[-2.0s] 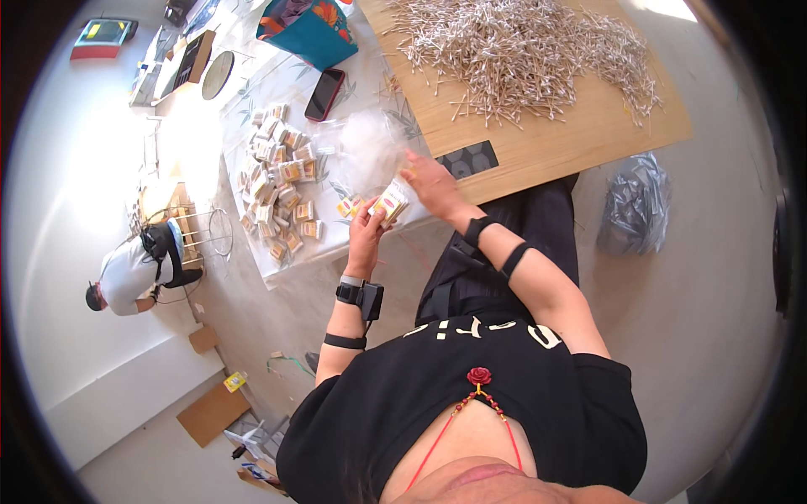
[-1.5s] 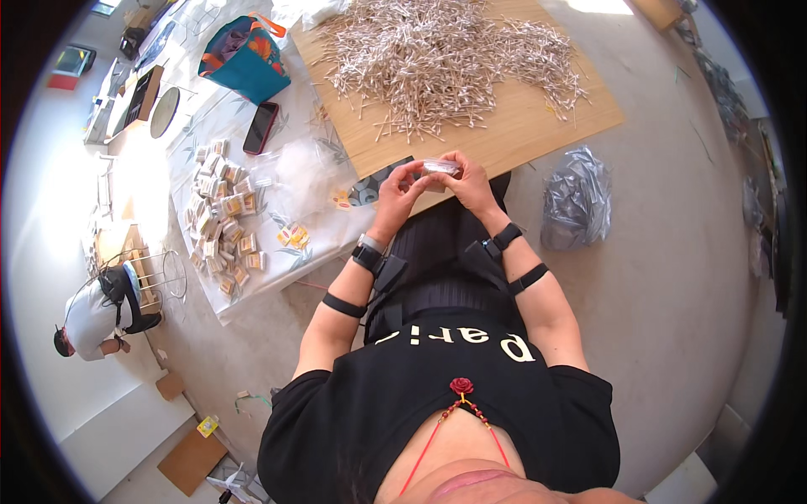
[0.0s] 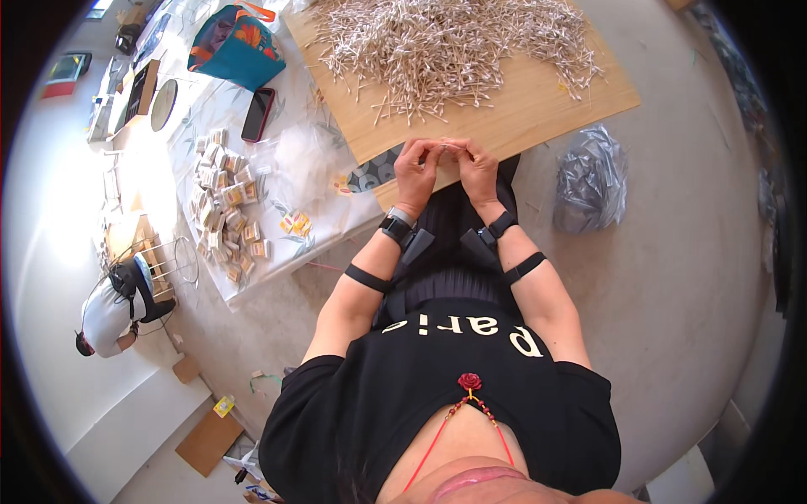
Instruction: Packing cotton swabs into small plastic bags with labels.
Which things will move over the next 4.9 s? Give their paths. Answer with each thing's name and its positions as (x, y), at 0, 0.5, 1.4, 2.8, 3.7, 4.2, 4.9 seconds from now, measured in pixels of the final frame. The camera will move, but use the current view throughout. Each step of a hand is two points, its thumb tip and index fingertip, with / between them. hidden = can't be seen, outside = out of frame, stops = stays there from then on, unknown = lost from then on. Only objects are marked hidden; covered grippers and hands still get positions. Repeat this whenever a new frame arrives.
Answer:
filled cotton swab bag with yellow label: (446, 154) (447, 164) (446, 158) (445, 155) (457, 192) (461, 190) (465, 194)
left hand: (442, 149)/(438, 147) (442, 157)/(441, 158) (434, 152)/(439, 153) (430, 149)/(437, 152) (445, 192)/(445, 179) (447, 183)/(449, 174) (445, 184)/(445, 174)
right hand: (453, 145)/(448, 139) (451, 157)/(447, 158) (453, 153)/(444, 153) (454, 151)/(443, 150) (468, 189)/(467, 175) (473, 185)/(472, 174) (466, 186)/(465, 175)

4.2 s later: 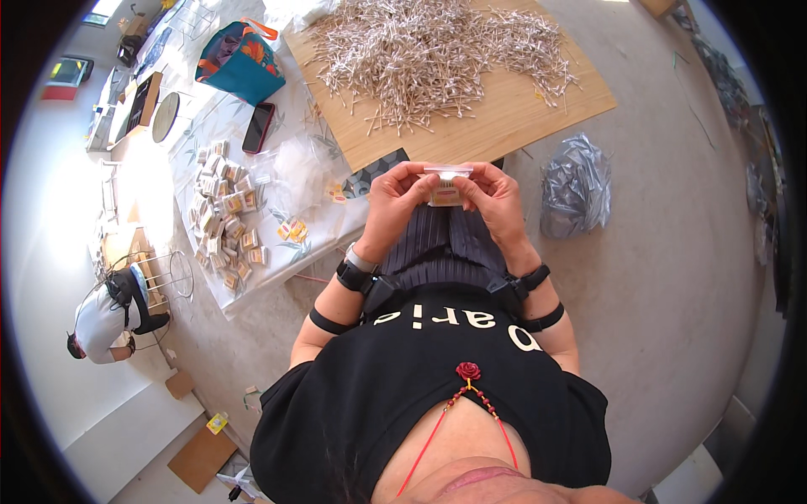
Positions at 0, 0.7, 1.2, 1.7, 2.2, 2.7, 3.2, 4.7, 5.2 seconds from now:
filled cotton swab bag with yellow label: (446, 185) (449, 186) (447, 186) (444, 183) (453, 180) (449, 181) (453, 174) (217, 238) hidden
left hand: (433, 179)/(435, 171) (432, 178)/(431, 169) (434, 178)/(433, 170) (424, 174)/(425, 167) (427, 179)/(426, 168) (425, 176)/(427, 166) (399, 159)/(432, 164) (222, 243)/(222, 242) (257, 231)/(254, 239)
right hand: (457, 180)/(456, 171) (450, 178)/(449, 170) (451, 176)/(451, 170) (465, 173)/(468, 170) (448, 191)/(448, 172) (447, 189)/(446, 172) (470, 166)/(456, 166) (441, 189)/(437, 185) (442, 194)/(437, 191)

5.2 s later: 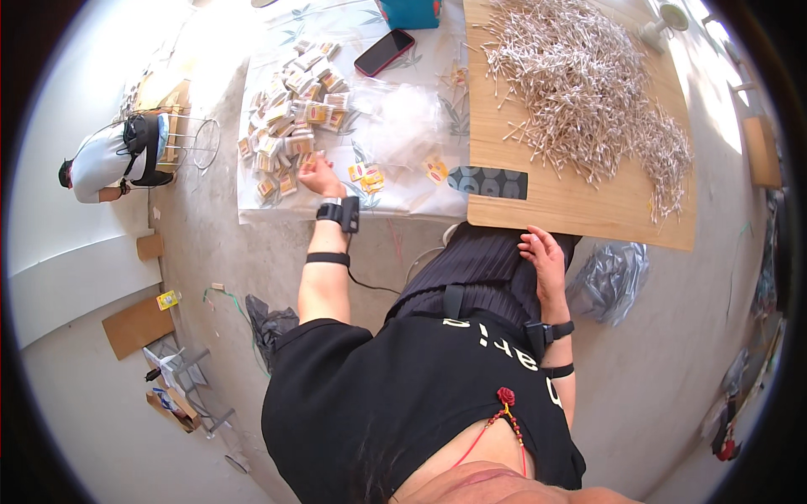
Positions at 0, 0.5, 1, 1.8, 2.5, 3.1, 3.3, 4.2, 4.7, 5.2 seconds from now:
filled cotton swab bag with yellow label: (299, 144) (302, 146) (320, 143) (304, 137) (304, 137) hidden hidden hidden hidden hidden
small empty clear plastic bag: hidden hidden hidden hidden hidden hidden hidden (369, 129) (527, 239) (538, 229)
left hand: (318, 152)/(309, 158) (304, 155)/(287, 157) (318, 150)/(291, 150) (270, 142)/(275, 135) (252, 143)/(252, 145) (369, 160)/(361, 140) (391, 167)/(378, 140) (375, 140)/(373, 137) (526, 212)/(530, 213) (540, 244)/(546, 222)
right hand: (531, 235)/(526, 227) (523, 236)/(518, 229) (514, 234)/(509, 227) (511, 234)/(507, 227) (514, 236)/(509, 228) (509, 234)/(504, 226) (514, 236)/(510, 229) (526, 243)/(520, 234) (542, 243)/(534, 233) (558, 238)/(552, 228)

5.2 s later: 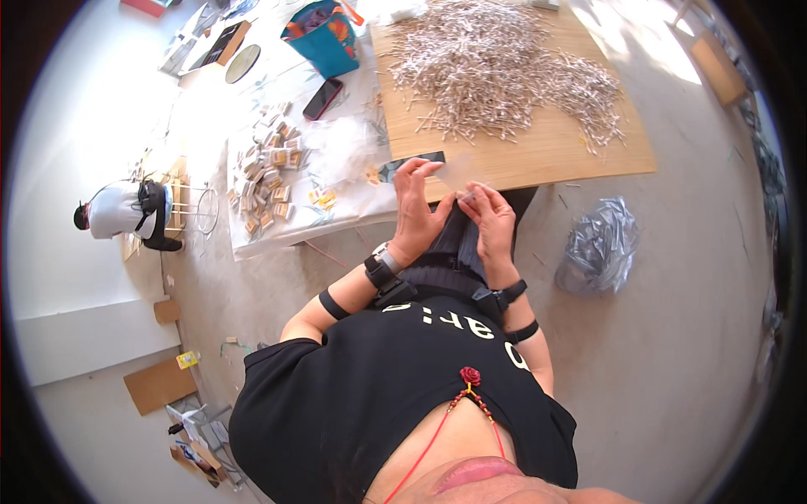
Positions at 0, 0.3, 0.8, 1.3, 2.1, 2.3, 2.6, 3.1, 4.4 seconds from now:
small empty clear plastic bag: (458, 188) (462, 173) (450, 181) (449, 181) (434, 168) (432, 168) (427, 174) (409, 170) (364, 170)
left hand: (449, 191)/(438, 166) (461, 205)/(458, 182) (442, 197)/(442, 190) (445, 191)/(444, 187) (434, 190)/(432, 187) (431, 187)/(428, 185) (423, 187)/(419, 184) (403, 182)/(395, 180) (375, 180)/(367, 181)
right hand: (478, 189)/(472, 184) (474, 191)/(466, 184) (458, 193)/(448, 184) (456, 190)/(451, 183) (440, 185)/(439, 183) (436, 182)/(435, 182) (431, 182)/(431, 184) (413, 179)/(414, 181) (374, 161)/(371, 158)

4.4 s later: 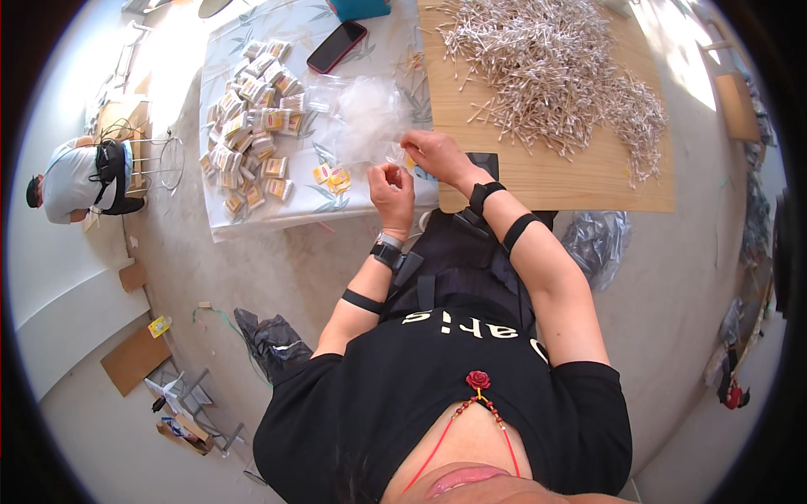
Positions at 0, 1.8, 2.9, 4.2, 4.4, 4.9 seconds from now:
small empty clear plastic bag: (395, 155) (404, 164) (428, 164) (434, 166) stops
left hand: (405, 168)/(396, 169) (408, 176)/(400, 176) (440, 179)/(431, 176) (501, 170)/(496, 167) (498, 167)/(494, 164) (510, 167)/(508, 159)
right hand: (410, 147)/(405, 142) (414, 155)/(413, 157) (440, 154)/(439, 153) (540, 184)/(544, 182) (527, 189)/(530, 187) (527, 195)/(537, 186)

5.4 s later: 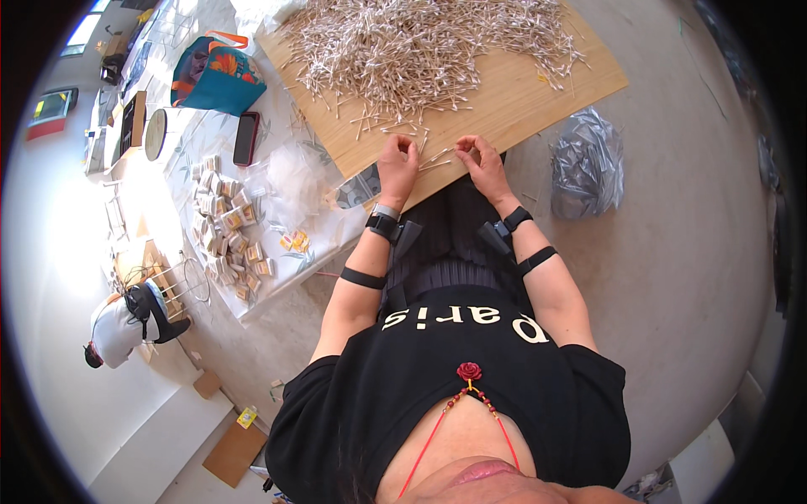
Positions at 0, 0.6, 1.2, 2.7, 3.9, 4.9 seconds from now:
left hand: (415, 144)/(409, 145) (430, 194)/(425, 183) (422, 180)/(415, 168) (421, 178)/(407, 165) (393, 139)/(387, 130) (417, 167)/(411, 159)
right hand: (456, 154)/(459, 146) (440, 199)/(439, 194) (482, 129)/(480, 128) (432, 153)/(429, 143) (448, 145)/(449, 139) (420, 127)/(426, 122)

